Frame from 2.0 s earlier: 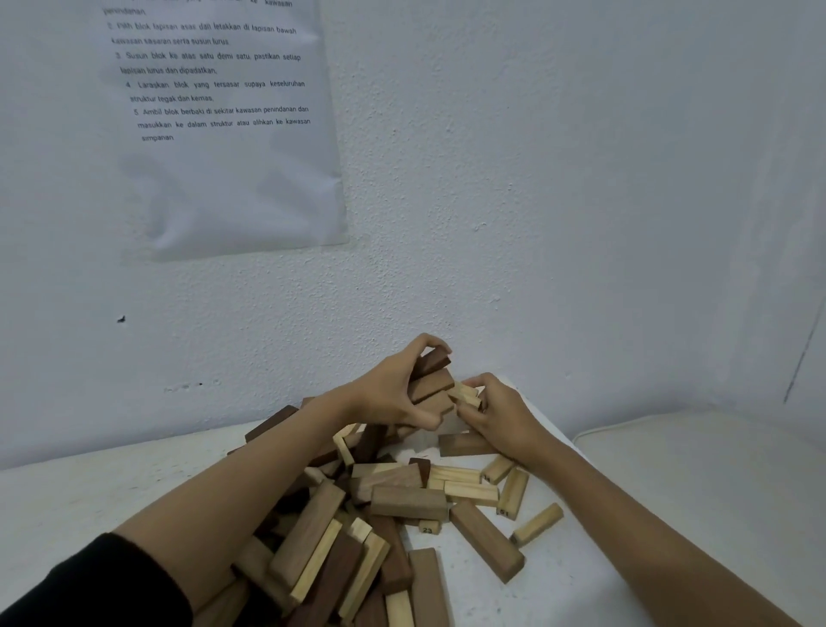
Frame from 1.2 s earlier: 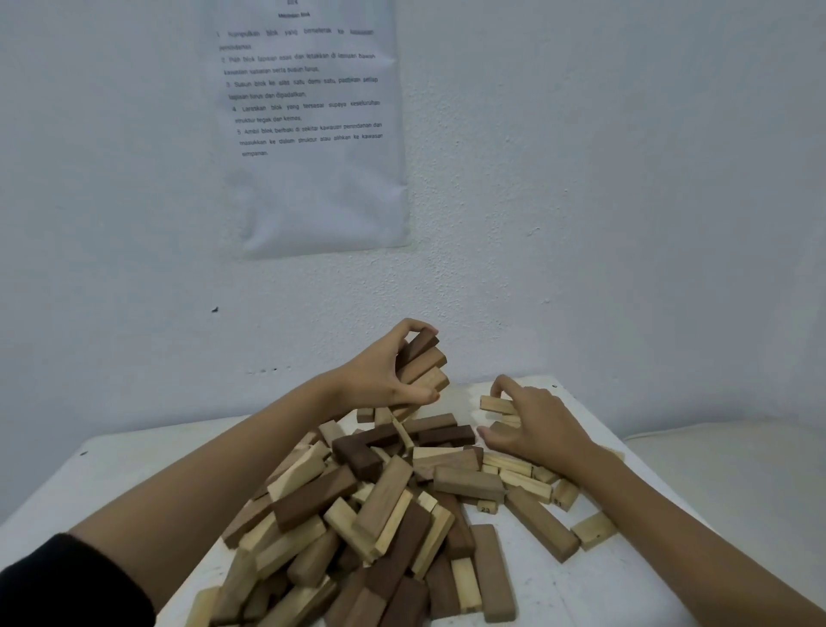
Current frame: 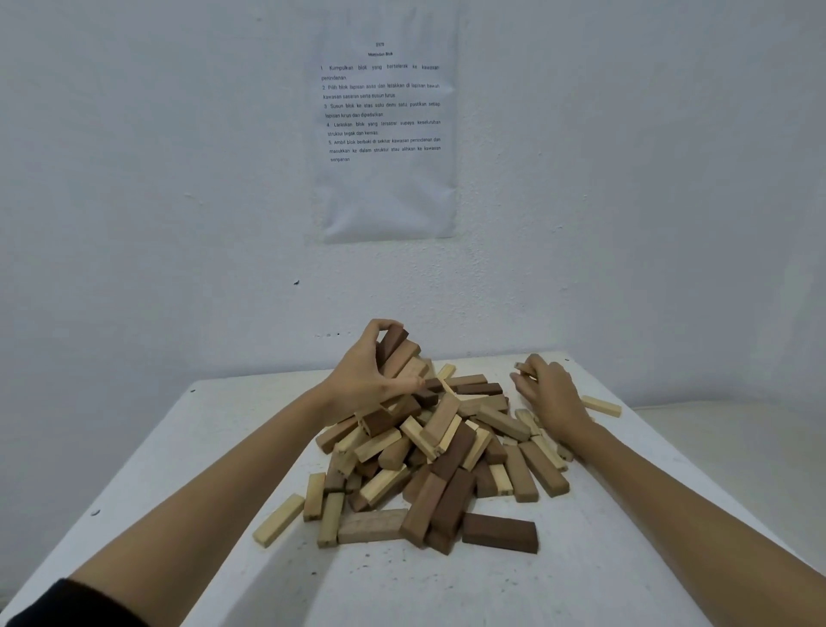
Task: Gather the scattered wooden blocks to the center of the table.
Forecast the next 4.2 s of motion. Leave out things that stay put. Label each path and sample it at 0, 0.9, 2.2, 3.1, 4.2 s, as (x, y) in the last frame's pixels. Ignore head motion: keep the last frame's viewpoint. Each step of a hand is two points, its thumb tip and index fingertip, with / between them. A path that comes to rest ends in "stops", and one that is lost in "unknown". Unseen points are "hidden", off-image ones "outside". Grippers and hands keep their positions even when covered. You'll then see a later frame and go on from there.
handful of brown wooden blocks: (401, 354) (383, 382) hidden hidden hidden
handful of pale wooden blocks: (525, 370) (425, 361) hidden hidden hidden
bunch of pale wooden blocks: (542, 440) (542, 440) (542, 440) (561, 433) (427, 386)
pale wooden blocks: (595, 450) (595, 450) (595, 450) (613, 442) (477, 369)
left hand: (423, 380)/(406, 326) (413, 387)/(388, 369) (571, 424)/(556, 384) (577, 448)/(549, 418) (425, 404)/(411, 378)
right hand: (513, 374)/(525, 383) (419, 357)/(418, 362) (593, 411)/(578, 404) (586, 444)/(611, 434) (474, 326)/(462, 345)

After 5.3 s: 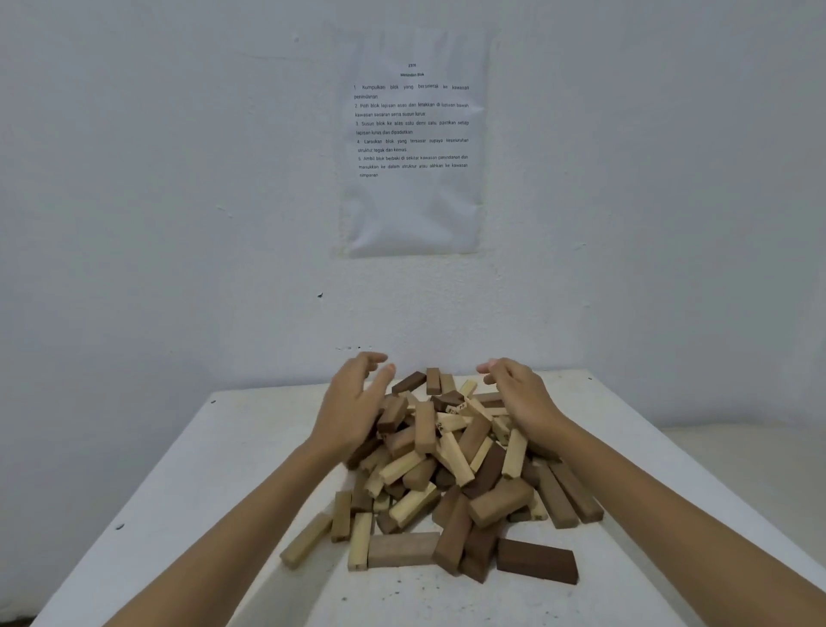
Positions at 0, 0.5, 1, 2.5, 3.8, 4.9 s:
pile of wooden blocks: (445, 465) (445, 465) (440, 454) (447, 482) (446, 449) (446, 449)
medium brown wooden block: (501, 502) (501, 502) (501, 502) (501, 502) (519, 499) (549, 499)
left hand: (391, 363)/(389, 354) (417, 381)/(409, 361) (410, 382)/(402, 380) (366, 465)/(323, 412) (442, 536)/(385, 412) (524, 528)/(516, 488)
right hand: (495, 360)/(477, 366) (440, 372)/(457, 370) (415, 376)/(442, 370) (517, 482)/(514, 394) (499, 534)/(507, 412) (539, 510)/(537, 491)

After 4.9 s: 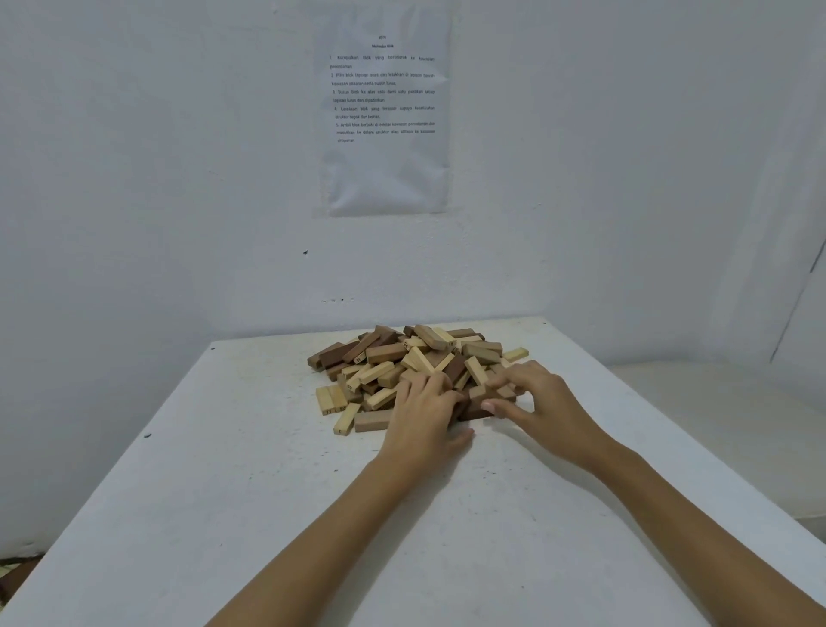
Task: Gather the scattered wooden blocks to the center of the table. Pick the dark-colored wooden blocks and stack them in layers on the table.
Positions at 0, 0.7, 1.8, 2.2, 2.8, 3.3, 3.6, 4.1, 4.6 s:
dark brown wooden block: hidden hidden (392, 444) (390, 529) (383, 525) (386, 528) (383, 530) (382, 521) (305, 487)
tan wooden block: hidden hidden (460, 434) (417, 531) (413, 536) (411, 530) (408, 531) (406, 522) (328, 488)
medium brown wooden block: (492, 393) (499, 372) (450, 404) (417, 483) (467, 501) (442, 524) (436, 527) (432, 517) (351, 482)
left hand: (473, 417)/(469, 392) (430, 384)/(434, 370) (393, 414)/(391, 402) (394, 483)/(396, 483) (415, 551)/(379, 468) (413, 563)/(386, 477) (412, 573)/(374, 476) (411, 565)/(381, 470) (324, 523)/(312, 468)
right hand: (484, 401)/(483, 389) (497, 355)/(491, 353) (444, 415)/(443, 397) (386, 483)/(401, 465) (446, 473)/(438, 477) (427, 495)/(426, 481) (452, 585)/(431, 475) (430, 560)/(422, 475) (339, 516)/(340, 450)

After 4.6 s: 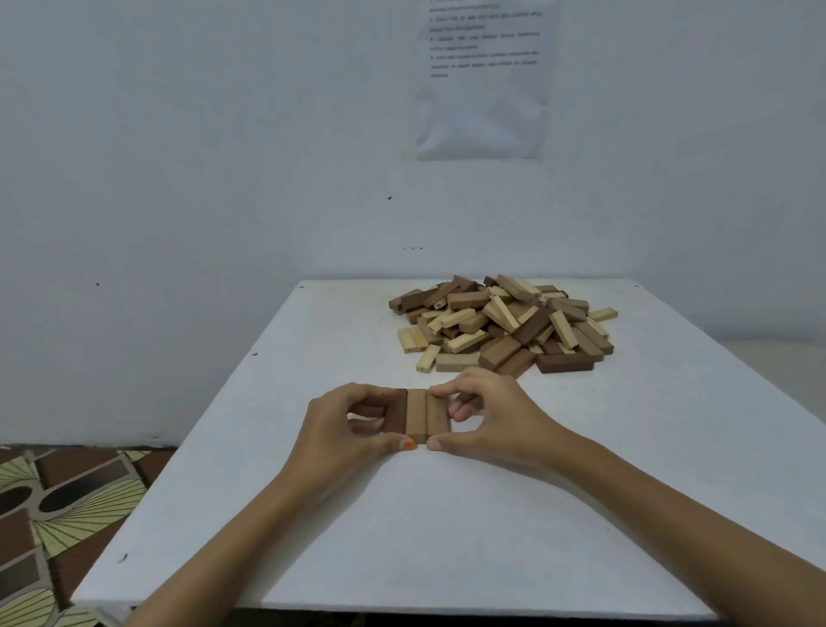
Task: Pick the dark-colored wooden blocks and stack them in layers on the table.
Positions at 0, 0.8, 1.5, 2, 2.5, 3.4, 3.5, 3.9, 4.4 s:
dark brown wooden block: (396, 411) (343, 370) stops
tan wooden block: (417, 415) (359, 373) (365, 371) stops
medium brown wooden block: (438, 414) (377, 370) (384, 370) stops
brown wooden block: (499, 352) (499, 352) (499, 352) (499, 352) (499, 352) (499, 352) (500, 345) (503, 349) (512, 293)
dark reddish-brown wooden block: (565, 363) (565, 363) (565, 363) (565, 363) (565, 363) (565, 363) (565, 363) (559, 364) (574, 305)
left hand: (413, 444)/(403, 396) (354, 397)/(346, 372) (358, 390)/(354, 365) (357, 388)/(357, 366) (356, 367)/(355, 352) (513, 333)/(507, 333) (519, 338)/(507, 334) (512, 351)/(512, 336) (532, 296)/(527, 286)
right hand: (426, 441)/(426, 384) (366, 392)/(371, 366) (370, 391)/(374, 370) (373, 389)/(377, 370) (392, 348)/(393, 343) (572, 347)/(561, 344) (568, 358)/(556, 350) (547, 368)/(536, 349) (558, 305)/(558, 296)

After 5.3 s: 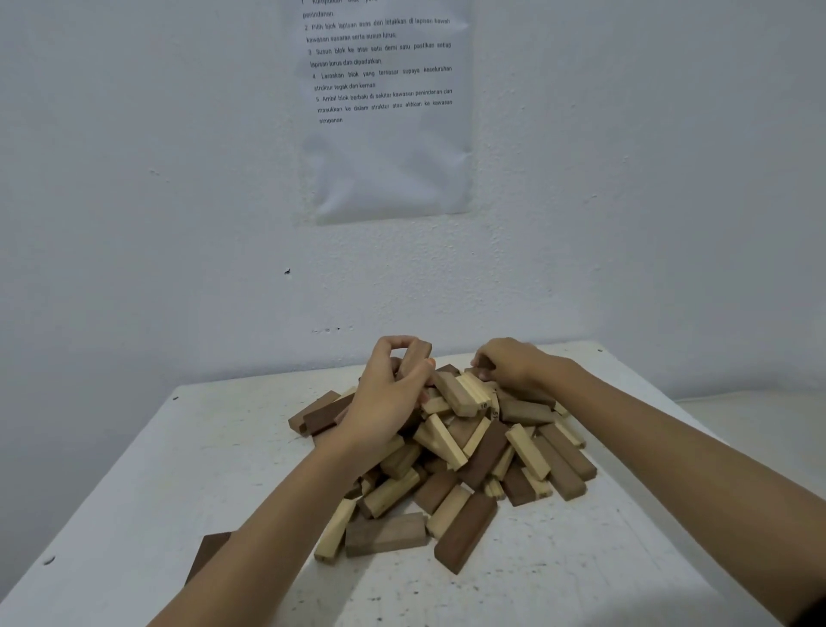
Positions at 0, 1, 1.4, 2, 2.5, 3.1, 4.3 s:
brown wooden block: (414, 361) (413, 477) (418, 615) outside outside outside outside
light brown wooden block: hidden (466, 468) (468, 602) outside outside outside outside
dark reddish-brown wooden block: hidden (496, 455) (496, 589) (500, 625) outside outside outside
left hand: (428, 357)/(422, 339) (415, 447)/(411, 424) (427, 568)/(420, 535) (424, 590)/(422, 588) (398, 592)/(407, 568) (429, 622)/(420, 572) outside/(388, 579)
right hand: (483, 371)/(481, 374) (447, 440)/(446, 413) (443, 571)/(449, 538) (438, 596)/outside (527, 569)/(477, 536) (493, 583)/(497, 569) outside/(491, 576)

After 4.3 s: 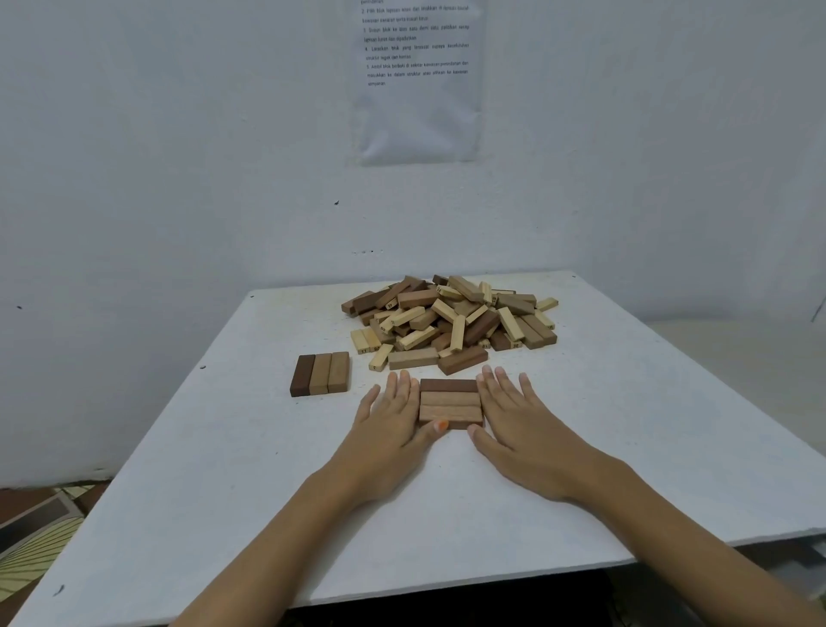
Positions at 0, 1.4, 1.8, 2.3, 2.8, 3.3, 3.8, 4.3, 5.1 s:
brown wooden block: (450, 416) (450, 415) (385, 378) (318, 366) (317, 373) (318, 374) (318, 374) (319, 374) hidden
light brown wooden block: (450, 399) (449, 399) (385, 362) (319, 351) (319, 359) (318, 360) (319, 360) (320, 360) hidden
dark reddish-brown wooden block: (449, 385) (446, 385) (383, 350) (319, 339) (320, 348) (319, 348) (320, 349) (320, 349) hidden
left hand: (441, 417)/(417, 371) (441, 429)/(431, 353) (377, 394)/(362, 320) (308, 380)/(296, 321) (307, 387)/(299, 326) (305, 389)/(290, 325) (312, 384)/(296, 343) (305, 380)/(296, 343) (377, 330)/(387, 305)
right hand: (471, 424)/(478, 371) (468, 428)/(458, 366) (405, 390)/(401, 336) (332, 374)/(333, 330) (331, 383)/(332, 339) (334, 384)/(335, 328) (335, 379)/(353, 335) (336, 376)/(353, 336) (449, 324)/(429, 322)

